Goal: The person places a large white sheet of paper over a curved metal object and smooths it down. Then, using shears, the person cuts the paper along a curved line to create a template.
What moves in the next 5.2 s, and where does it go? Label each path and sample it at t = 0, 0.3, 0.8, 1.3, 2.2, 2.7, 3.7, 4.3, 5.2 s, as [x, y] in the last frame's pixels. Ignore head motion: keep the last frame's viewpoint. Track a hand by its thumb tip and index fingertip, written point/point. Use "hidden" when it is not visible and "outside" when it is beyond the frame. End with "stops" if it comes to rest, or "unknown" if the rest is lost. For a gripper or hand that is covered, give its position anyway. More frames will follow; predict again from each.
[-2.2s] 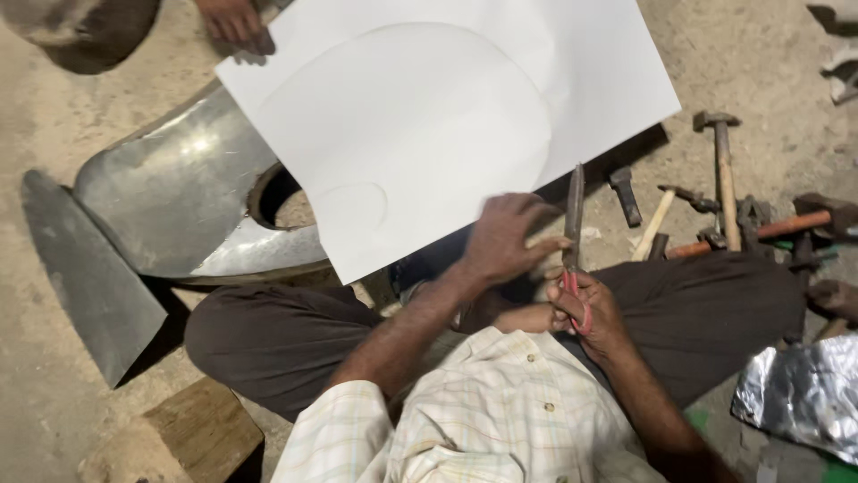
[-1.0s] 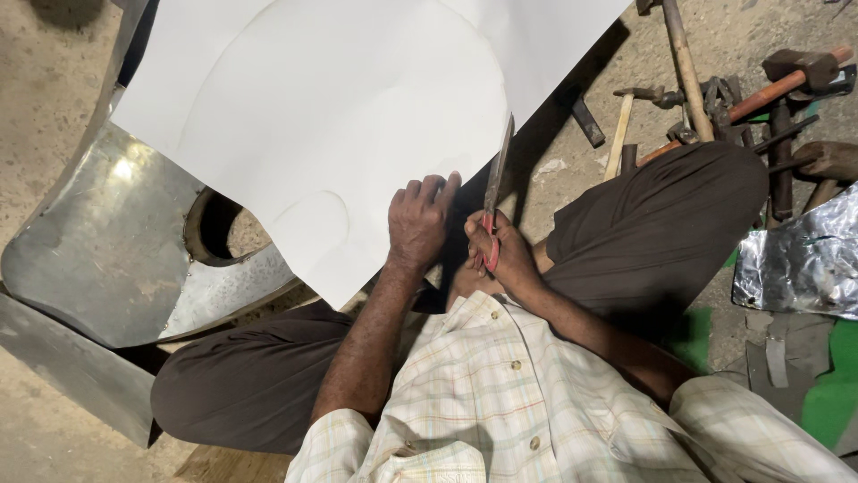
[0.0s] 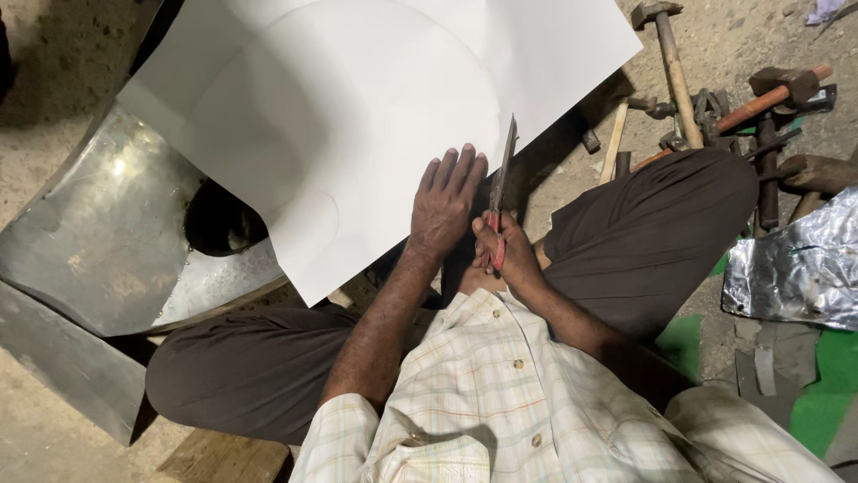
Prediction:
large white paper sheet: [375, 107] [372, 103] [370, 104] [371, 105] [372, 106] [383, 107] [447, 115] [440, 112] [402, 122]
left hand: [469, 188]/[476, 156] [471, 182]/[481, 153] [469, 179]/[480, 155] [473, 179]/[481, 156] [471, 181]/[481, 158] [478, 190]/[483, 165] [470, 203]/[480, 181] [369, 154]/[309, 146] [460, 205]/[467, 168]
right hand: [478, 222]/[477, 226] [480, 229]/[480, 234] [473, 240]/[477, 245] [473, 238]/[476, 245] [472, 238]/[475, 245] [480, 229]/[478, 236] [484, 226]/[481, 231] [484, 226]/[483, 236] [484, 241]/[483, 246]

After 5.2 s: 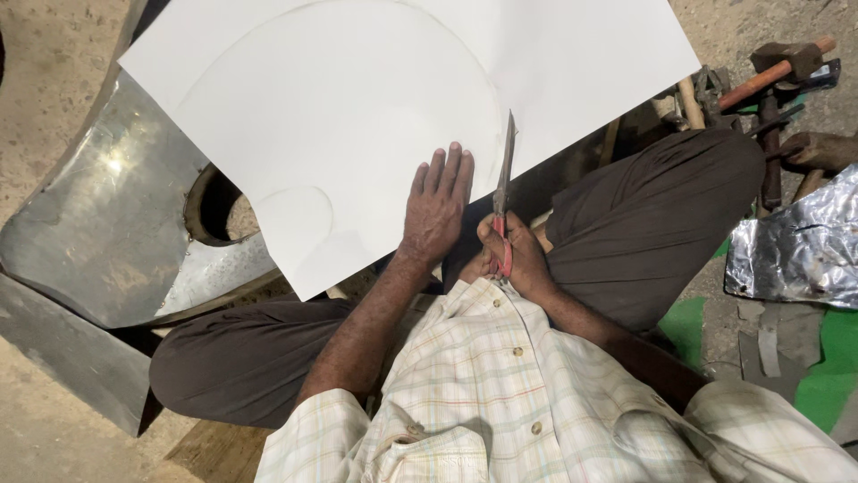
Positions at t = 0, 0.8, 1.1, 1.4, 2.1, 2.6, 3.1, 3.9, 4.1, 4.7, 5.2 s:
large white paper sheet: [395, 107] [457, 106] [480, 135] [488, 122] [540, 111] [577, 150] [566, 154] [560, 147] [565, 150] [575, 149] [581, 149]
red-handled shears: [503, 199] [499, 217] [508, 183] [518, 146] [611, 229] [651, 303] [646, 297] [649, 295] [653, 295] [659, 294] [669, 293]
left hand: [457, 192]/[463, 154] [455, 204]/[454, 162] [448, 208]/[438, 163] [309, 163]/[335, 137] [531, 247]/[523, 151] [624, 284]/[658, 251] [620, 288]/[646, 258] [624, 303]/[646, 263] [615, 299]/[643, 268] [615, 313]/[640, 274] [608, 305]/[642, 277]
right hand: [483, 227]/[482, 233] [478, 229]/[485, 240] [493, 252]/[493, 249] [490, 237]/[492, 242] [583, 262]/[580, 261] [611, 331]/[617, 326] [610, 319]/[614, 318] [609, 316]/[612, 316] [616, 318]/[617, 316] [622, 320]/[619, 320] [638, 319]/[628, 311]

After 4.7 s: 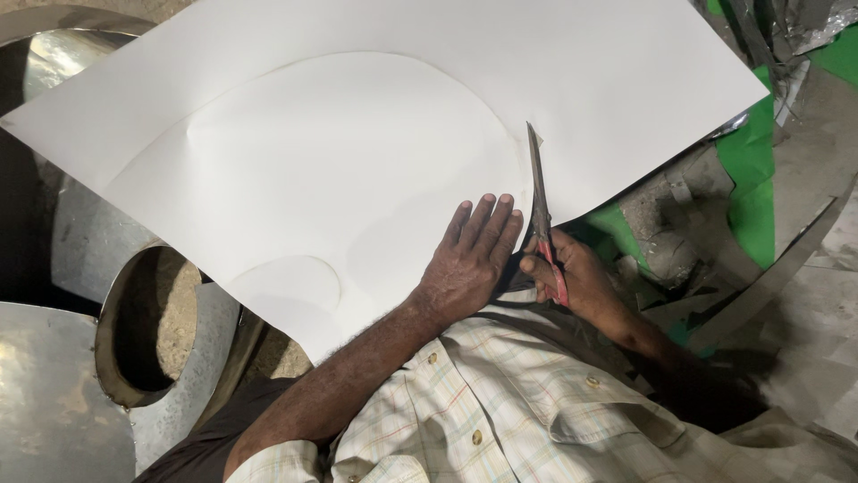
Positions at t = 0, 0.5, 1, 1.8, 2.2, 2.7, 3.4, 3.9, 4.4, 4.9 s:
large white paper sheet: [389, 134] [393, 132] [402, 135] [404, 138] [402, 137] [415, 135] [418, 138] [413, 139] [415, 140] [423, 140]
red-handled shears: [542, 219] [548, 214] [546, 217] [549, 210] [549, 204] [548, 194] [550, 181] [549, 172] [549, 164] [551, 150]
left hand: [513, 259]/[512, 213] [503, 256]/[515, 215] [502, 261]/[514, 221] [504, 270]/[516, 231] [500, 274]/[515, 236] [499, 281]/[516, 245] [501, 292]/[520, 256] [500, 295]/[519, 261] [500, 300]/[521, 268] [502, 301]/[524, 273]
right hand: [521, 262]/[526, 259] [532, 255]/[528, 247] [533, 257]/[528, 247] [540, 253]/[538, 247] [540, 246]/[538, 244] [541, 236]/[542, 239] [544, 228]/[546, 221] [545, 222]/[550, 213] [546, 212]/[550, 204] [549, 199]/[553, 190]

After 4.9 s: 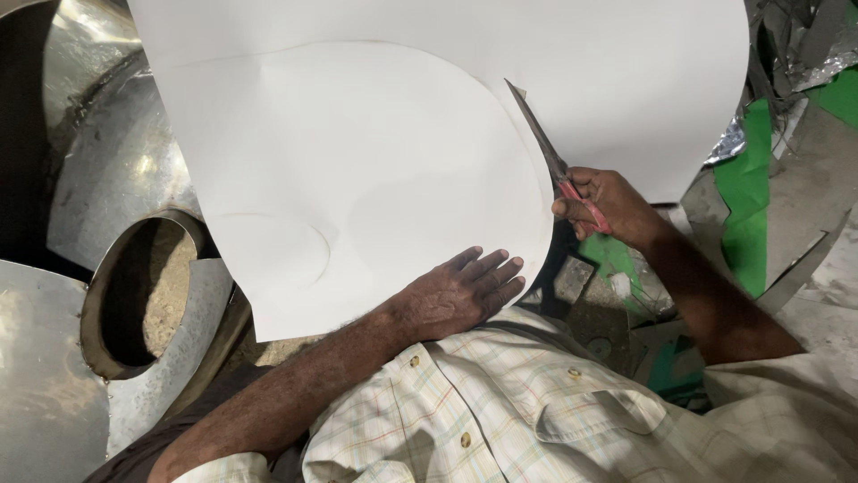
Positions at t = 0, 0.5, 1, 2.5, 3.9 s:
large white paper sheet: [432, 141] [437, 133] [439, 130] [346, 140] [204, 143]
red-handled shears: [555, 162] [554, 159] [552, 149] hidden [327, 168]
left hand: [495, 305]/[519, 280] [492, 306]/[517, 281] [487, 311]/[513, 288] [170, 143]/[172, 138] [355, 233]/[299, 189]
right hand: [550, 210]/[554, 202] [549, 203]/[553, 189] [554, 196]/[555, 182] unknown

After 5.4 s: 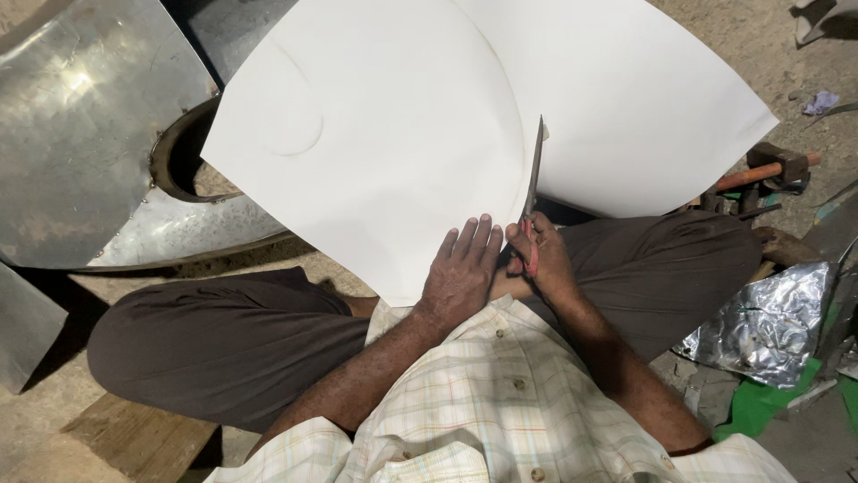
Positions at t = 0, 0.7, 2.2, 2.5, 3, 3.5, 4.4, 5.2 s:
large white paper sheet: [469, 134] [463, 136] [454, 141] stops
red-handled shears: [532, 201] [534, 195] [537, 186] [539, 181] [541, 176] [541, 172] [543, 164] [540, 149]
left hand: [489, 263]/[492, 227] [485, 264]/[492, 227] [485, 269]/[491, 235] [486, 271]/[492, 238] [487, 273]/[493, 243] [488, 277]/[493, 246] [486, 281]/[491, 252] [482, 282]/[490, 255]
right hand: [508, 226]/[511, 227] [511, 227]/[519, 230] [513, 217]/[525, 216] [516, 213]/[526, 211] [521, 206]/[531, 205] [522, 200]/[533, 203] [523, 194]/[537, 195] [523, 181]/[539, 180]

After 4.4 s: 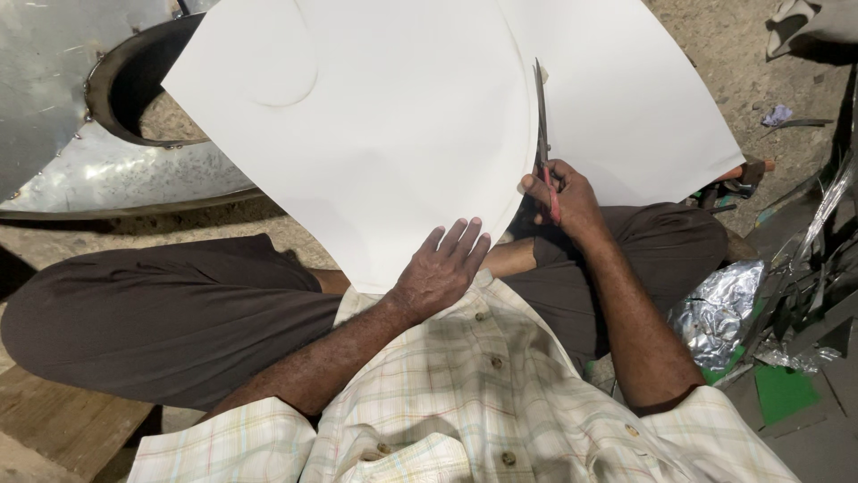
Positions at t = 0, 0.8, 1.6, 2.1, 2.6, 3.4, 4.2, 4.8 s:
large white paper sheet: [449, 118] [450, 112] [457, 104] [453, 110] [450, 110] [445, 114] [458, 108] [486, 79]
red-handled shears: [543, 148] [542, 132] [546, 151] [550, 141] [554, 141] [559, 132] [559, 120] [586, 158]
left hand: [472, 265]/[481, 235] [468, 267]/[479, 238] [501, 223]/[509, 173] [507, 231]/[516, 184] [506, 236]/[520, 194] [506, 235]/[520, 196] [432, 66]/[407, 19] outside
right hand: [521, 177]/[531, 180] [521, 164]/[535, 165] [529, 182]/[536, 185] [528, 169]/[538, 173] [529, 167]/[539, 171] [534, 162]/[550, 167] [537, 159]/[550, 157] [559, 194]/[567, 179]

